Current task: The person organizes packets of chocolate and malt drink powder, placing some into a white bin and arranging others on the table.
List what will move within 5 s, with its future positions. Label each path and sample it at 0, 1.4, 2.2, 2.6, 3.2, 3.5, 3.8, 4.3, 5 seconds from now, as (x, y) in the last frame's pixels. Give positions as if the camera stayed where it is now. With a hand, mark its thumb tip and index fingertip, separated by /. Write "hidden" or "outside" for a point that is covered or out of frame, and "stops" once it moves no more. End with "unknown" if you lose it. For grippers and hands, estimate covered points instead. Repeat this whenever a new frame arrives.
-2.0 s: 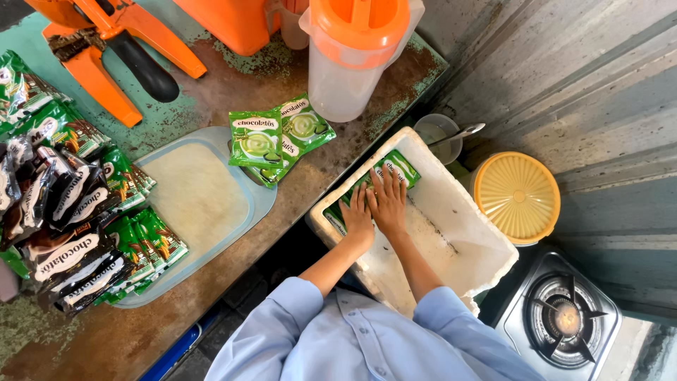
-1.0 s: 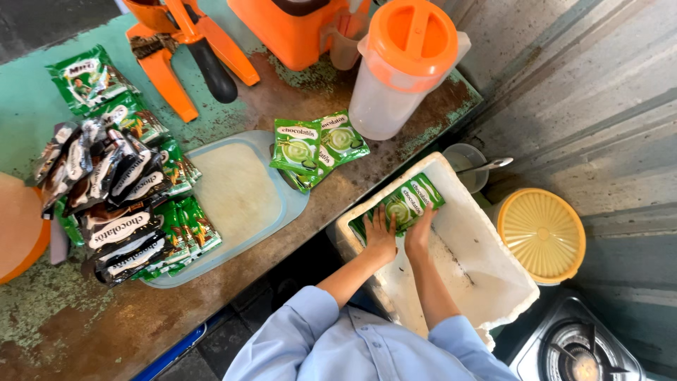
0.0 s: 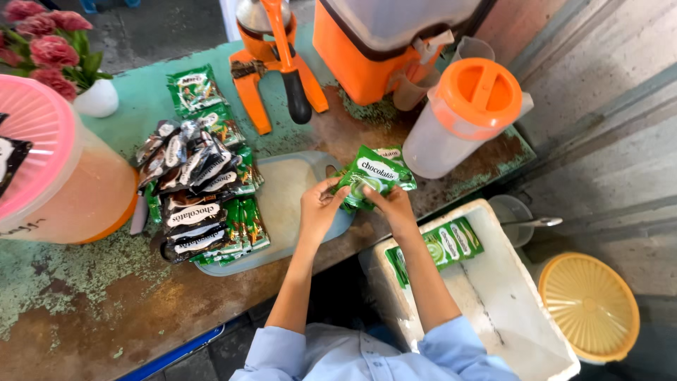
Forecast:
green Chocolatos packet: (372, 177) (387, 190) (435, 215) (454, 253) (431, 254) (427, 252) (448, 251) stops
green Chocolatos packet: (394, 162) (394, 162) (394, 162) (394, 162) (394, 162) (394, 162) (394, 165) (411, 187) (459, 247)
left hand: (346, 188)/(344, 179) (324, 172)/(330, 172) (411, 204)/(413, 203) (425, 222)/(435, 230) (421, 286)/(419, 256) (422, 289)/(429, 259) (427, 283)/(429, 259) (395, 247)/(400, 233) (431, 235)/(435, 239)
right hand: (367, 191)/(368, 182) (430, 177)/(424, 175) (445, 234)/(443, 221) (452, 267)/(457, 264) (431, 268)/(434, 276) (447, 252)/(448, 267) (403, 178)/(420, 181) (430, 214)/(434, 217) (460, 262)/(457, 254)

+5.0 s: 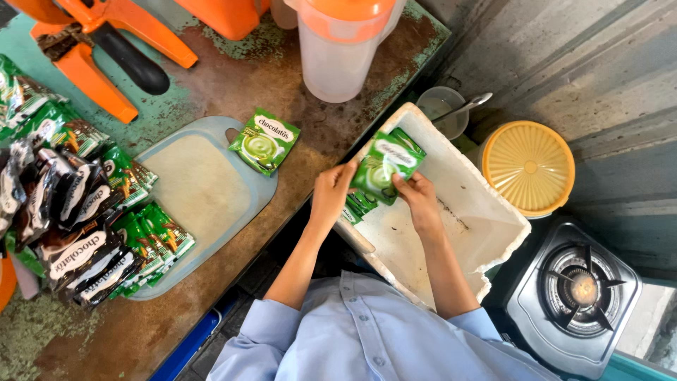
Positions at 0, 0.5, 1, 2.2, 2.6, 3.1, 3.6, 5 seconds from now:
green Chocolatos packet: (385, 168) (369, 186) (365, 186) hidden hidden (379, 179) (379, 179) hidden
green Chocolatos packet: (263, 142) (263, 142) (263, 142) (390, 166) (385, 165) (390, 171) (371, 192) (369, 183)
left hand: (355, 166)/(363, 167) (371, 221)/(356, 212) (372, 219)/(352, 195) (369, 169)/(367, 164) (360, 172)/(355, 178) (367, 174)/(365, 171) (340, 173)/(336, 177) (369, 214)/(357, 203)
right hand: (397, 178)/(393, 171) (375, 197)/(376, 192) (380, 191)/(382, 205) (386, 185)/(393, 165) (385, 180)/(394, 165) (383, 197)/(396, 172) (373, 210)/(374, 204) (371, 182)/(373, 157)

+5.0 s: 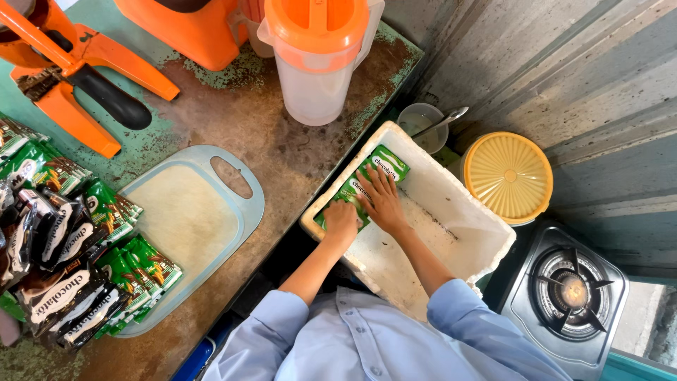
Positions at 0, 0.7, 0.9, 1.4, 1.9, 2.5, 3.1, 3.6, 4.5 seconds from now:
green Chocolatos packet: hidden hidden hidden hidden hidden (345, 225) (336, 223) (381, 186) (347, 214)
left hand: (360, 227)/(347, 217) (363, 210)/(352, 208) (363, 211)/(352, 207) (359, 225)/(361, 187) (379, 222)/(376, 184) (337, 207)/(345, 196) (322, 203)/(331, 193) (332, 203)/(339, 194) (341, 230)/(334, 235)
right hand: (359, 196)/(359, 172) (357, 233)/(357, 235) (355, 234)/(355, 236) (350, 243)/(359, 230) (348, 239)/(363, 230) (346, 236)/(361, 235) (345, 230)/(348, 230) (404, 192)/(392, 189) (367, 215)/(358, 218)

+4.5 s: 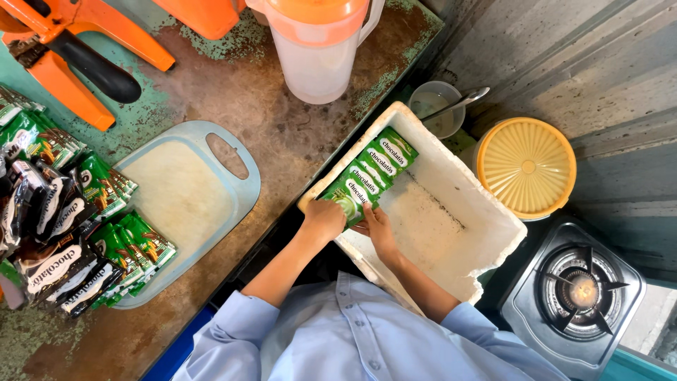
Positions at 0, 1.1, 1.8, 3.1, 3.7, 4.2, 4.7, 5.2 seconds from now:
green Chocolatos packet: (348, 201) (347, 200) (329, 203) stops
bunch of dark Chocolatos packets: (38, 203) (38, 203) (38, 203) (16, 197) (152, 164) (208, 137) (206, 118) (171, 133)
bunch of dark Chocolatos packets: (64, 275) (64, 275) (64, 275) (64, 275) (64, 275) (64, 275) (64, 275) (49, 243)
left hand: (341, 217)/(333, 222) (358, 214)/(352, 188) (255, 239)/(260, 224) (3, 267)/outside (170, 239)/(118, 191) (217, 191)/(186, 143) (241, 169)/(191, 118) outside
right hand: (369, 203)/(359, 206) (361, 221)/(358, 233) (335, 230)/(348, 244) outside (134, 162)/(144, 143) (219, 119)/(234, 113) (226, 116)/(243, 86) (20, 221)/(15, 177)

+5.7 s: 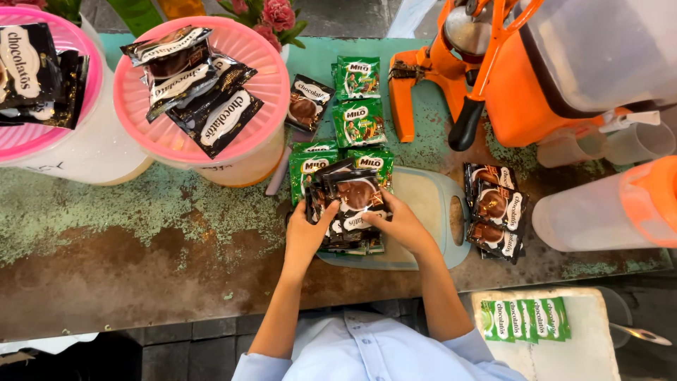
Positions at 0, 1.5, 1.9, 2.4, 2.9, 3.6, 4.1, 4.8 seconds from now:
bunch of dark Chocolatos packets: (349, 203) (475, 208) (469, 207) (444, 192) stops
dark Chocolatos packet: (307, 105) (307, 105) (307, 105) (296, 95) (313, 98) (434, 176) (488, 197) hidden
left hand: (338, 204)/(322, 199) (483, 209)/(482, 180) (430, 177)/(427, 178) (303, 132)/(295, 115) (316, 133)/(309, 119) (427, 181)/(425, 151) (486, 211)/(491, 183) (114, 107)/(106, 90)
right hand: (364, 215)/(372, 187) (491, 184)/(511, 192) (496, 179)/(519, 177) (302, 110)/(296, 106) (313, 110)/(308, 106) (454, 176)/(459, 161) (500, 202)/(499, 190) (243, 41)/(232, 18)

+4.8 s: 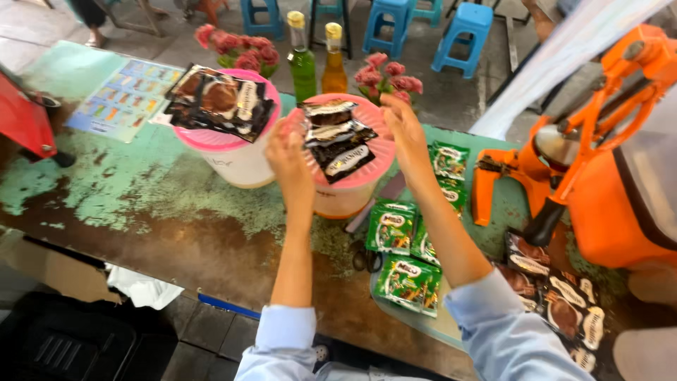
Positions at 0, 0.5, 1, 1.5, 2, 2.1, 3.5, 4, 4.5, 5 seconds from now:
bunch of dark Chocolatos packets: (336, 138) (333, 138) (330, 125) (348, 125) (545, 270) (601, 305) (500, 248) hidden hidden hidden
left hand: (292, 136)/(288, 124) (325, 122)/(311, 117) (326, 127)/(311, 115) (343, 137)/(328, 123) (515, 278)/(506, 258) (570, 306)/(565, 285) (203, 149)/(201, 138) (235, 121)/(197, 128) (222, 114)/(180, 113) (215, 104)/(188, 102)
right hand: (389, 115)/(384, 100) (341, 125)/(345, 113) (341, 127)/(343, 120) (364, 133)/(369, 119) (530, 289)/(540, 285) (585, 321)/(594, 318) (344, 186)/(337, 187) (219, 102)/(225, 86) (208, 105)/(216, 77) (207, 92)/(218, 74)

